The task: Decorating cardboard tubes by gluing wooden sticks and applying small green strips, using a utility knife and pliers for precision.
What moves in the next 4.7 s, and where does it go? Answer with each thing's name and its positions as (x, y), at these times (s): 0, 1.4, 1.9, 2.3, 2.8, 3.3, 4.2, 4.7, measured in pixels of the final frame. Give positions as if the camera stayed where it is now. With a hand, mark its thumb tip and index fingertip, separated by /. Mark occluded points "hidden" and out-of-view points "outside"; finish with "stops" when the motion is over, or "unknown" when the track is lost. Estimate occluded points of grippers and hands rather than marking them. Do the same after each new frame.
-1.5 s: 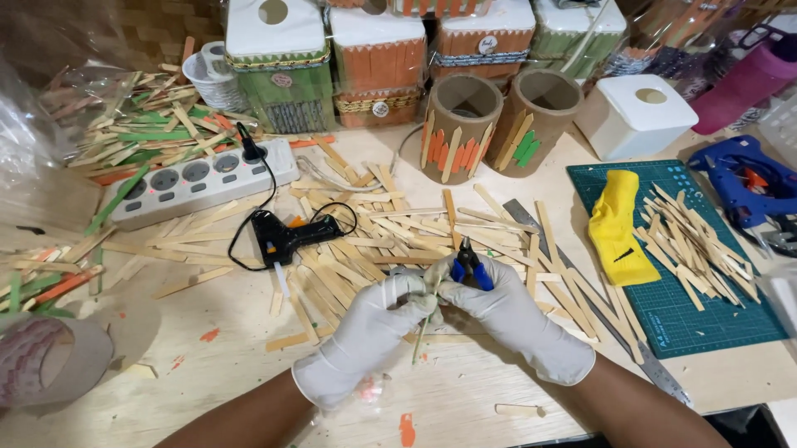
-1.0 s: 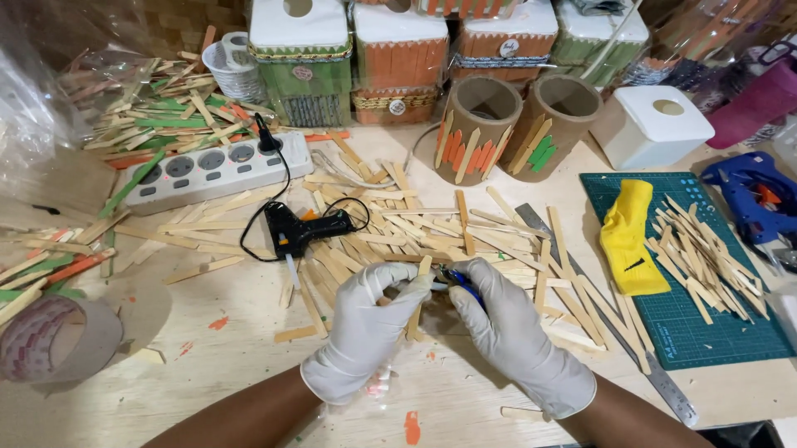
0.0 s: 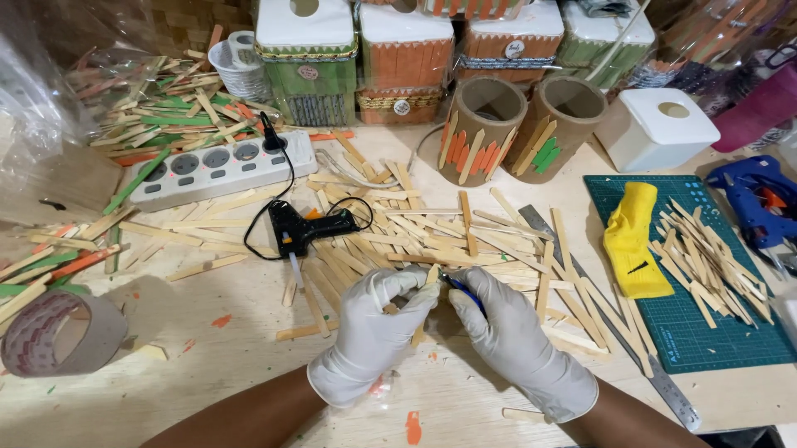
blue-handled cutting pliers: (460, 287) (464, 297) (457, 287) (454, 284) (456, 284) (457, 285) (472, 271) (480, 271)
left hand: (432, 291)/(426, 278) (436, 299)/(430, 294) (434, 297)/(427, 289) (435, 296)/(428, 284) (435, 296)/(427, 289) (435, 296)/(427, 288) (440, 300)/(433, 295) (444, 308)/(434, 305)
right hand: (457, 295)/(452, 282) (456, 302)/(463, 293) (455, 296)/(454, 290) (458, 296)/(454, 289) (459, 296)/(451, 280) (457, 294)/(449, 281) (468, 278)/(465, 287) (441, 290)/(447, 283)

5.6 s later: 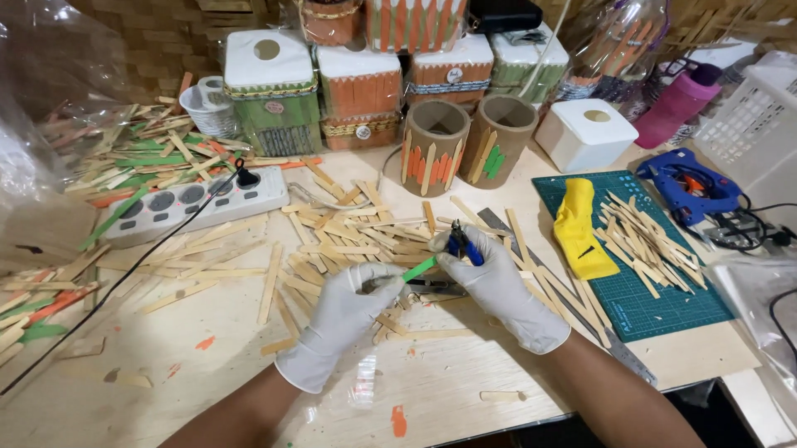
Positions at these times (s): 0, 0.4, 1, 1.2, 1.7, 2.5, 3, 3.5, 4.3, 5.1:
green wooden craft stick: (408, 275) (396, 267) (382, 255) (378, 256) (379, 263) (380, 270) (371, 251) (390, 262) (399, 267) (402, 263)
blue-handled cutting pliers: (462, 245) (452, 251) (429, 275) (419, 281) (419, 285) (420, 287) (433, 270) (426, 278) (429, 280) (432, 274)
left hand: (401, 284)/(402, 274) (391, 277)/(388, 266) (377, 265)/(372, 253) (374, 266)/(370, 253) (378, 270)/(370, 260) (376, 277)/(370, 270) (371, 259)/(369, 251) (388, 271)/(386, 262) (400, 280)/(393, 265) (418, 291)/(405, 276)
right hand: (427, 255)/(430, 244) (424, 258)/(426, 244) (421, 286)/(422, 267) (411, 293)/(414, 267) (407, 301)/(411, 270) (400, 300)/(406, 272) (424, 276)/(421, 266) (415, 281)/(413, 266) (420, 283)/(421, 278) (423, 276)/(422, 274)

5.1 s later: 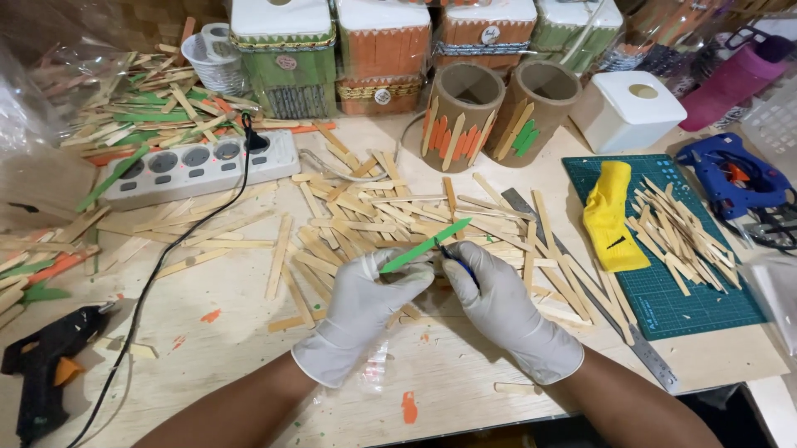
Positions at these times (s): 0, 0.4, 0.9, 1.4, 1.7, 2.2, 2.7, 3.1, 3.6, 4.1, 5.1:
green wooden craft stick: (425, 246) (424, 245) (423, 243) (423, 245) (425, 245) (417, 249) (421, 254) (427, 261) (429, 267) (423, 261) (399, 235)
blue-handled cutting pliers: (455, 259) (454, 258) (448, 262) (450, 265) (451, 265) (442, 263) (447, 268) (453, 275) (457, 278) (448, 273) (443, 264)
left hand: (440, 278)/(427, 261) (430, 258)/(424, 255) (428, 254)/(421, 253) (434, 268)/(421, 257) (433, 268)/(417, 252) (431, 258)/(419, 248) (432, 267)/(424, 257) (436, 269)/(430, 263) (426, 271)/(429, 277) (434, 270)/(424, 259) (402, 237)/(395, 236)
right hand: (444, 261)/(443, 258) (445, 262)/(444, 260) (438, 267)/(439, 262) (442, 268)/(441, 268) (438, 268)/(439, 267) (435, 270)/(432, 262) (442, 275)/(440, 272) (446, 278)/(449, 273) (446, 279)/(450, 268) (443, 281)/(439, 255) (427, 276)/(435, 245)

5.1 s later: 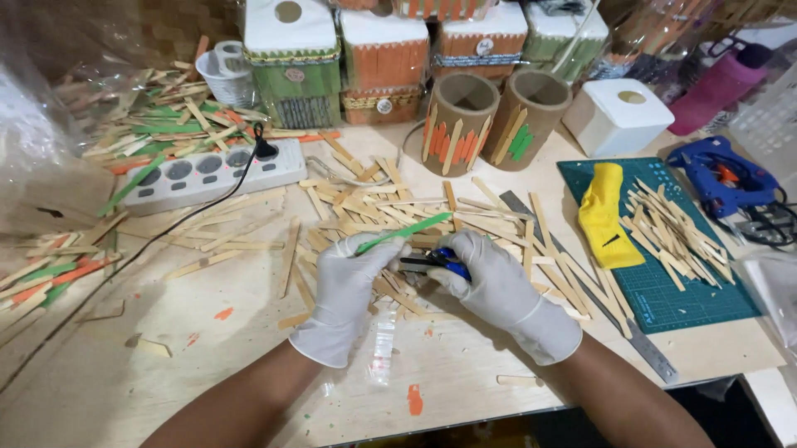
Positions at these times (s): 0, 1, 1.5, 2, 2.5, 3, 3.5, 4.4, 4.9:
green wooden craft stick: (403, 233) (415, 250) (424, 248) (404, 234) (406, 219) (402, 225) (414, 239) stops
blue-handled cutting pliers: (446, 261) (478, 231) (459, 247) (461, 251) (450, 239) (434, 248) (438, 259) stops
left hand: (406, 234)/(400, 233) (412, 255)/(407, 248) (429, 256)/(427, 255) (413, 254)/(415, 247) (393, 239)/(400, 230) (387, 247)/(399, 247) (397, 259)/(408, 255) stops
right hand: (430, 273)/(438, 243) (453, 241)/(448, 235) (430, 284)/(436, 269) (454, 245)/(436, 258) (457, 253)/(438, 233) (443, 260)/(432, 236) (445, 267)/(429, 248) stops

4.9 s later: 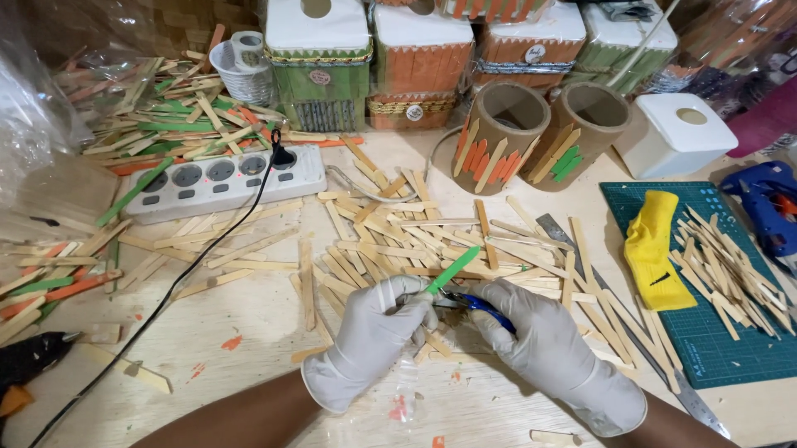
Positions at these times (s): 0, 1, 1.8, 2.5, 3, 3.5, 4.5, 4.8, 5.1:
green wooden craft stick: (448, 274) (450, 274) (465, 295) (462, 292) (442, 272) (465, 297) (475, 326) (467, 305) (392, 242)
blue-handled cutting pliers: (478, 305) (472, 302) (484, 317) (485, 308) (481, 309) (470, 357) stops
left hand: (428, 297)/(436, 298) (429, 296)/(440, 301) (440, 321)/(446, 328) (431, 308)/(439, 323) (416, 296)/(424, 294) (436, 315)/(445, 306) (463, 344)/(470, 331) (451, 331)/(450, 317) (392, 270)/(398, 270)
right hand: (477, 314)/(463, 284) (482, 314)/(462, 286) (481, 332)/(470, 302) (483, 330)/(466, 297) (472, 332)/(479, 303) (492, 309)/(487, 292) (485, 299)/(483, 313) (519, 290)/(497, 279) (532, 248)/(536, 242)

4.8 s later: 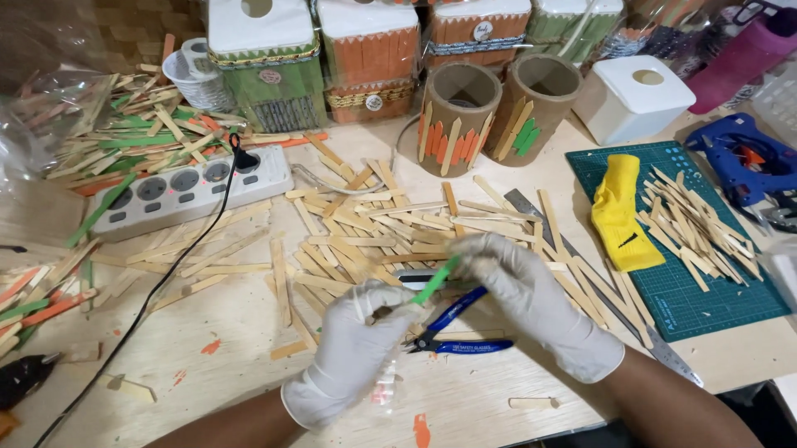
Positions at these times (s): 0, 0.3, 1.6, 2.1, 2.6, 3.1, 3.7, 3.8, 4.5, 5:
green wooden craft stick: (432, 285) (352, 232) (456, 332) (300, 214) (347, 235) (364, 242) (347, 234) (347, 234) (359, 242) (372, 250)
black and silver utility knife: (421, 277) (421, 277) (421, 277) (421, 277) (433, 276) (436, 274) (439, 281) (438, 281) (464, 237) (464, 234)
left hand: (419, 312)/(417, 298) (354, 258)/(361, 258) (423, 326)/(428, 323) (291, 238)/(290, 227) (324, 255)/(326, 245) (343, 263)/(341, 243) (326, 262)/(332, 254) (325, 260)/(331, 253) (334, 261)/(346, 256) (348, 273)/(359, 265)
right hand: (475, 264)/(457, 256) (494, 223)/(498, 217) (566, 321)/(572, 308) (546, 328)/(544, 298) (450, 293)/(452, 267) (456, 300)/(454, 273) (462, 278)/(460, 269) (461, 286)/(459, 271) (475, 262)/(468, 249) (465, 257)/(455, 243)

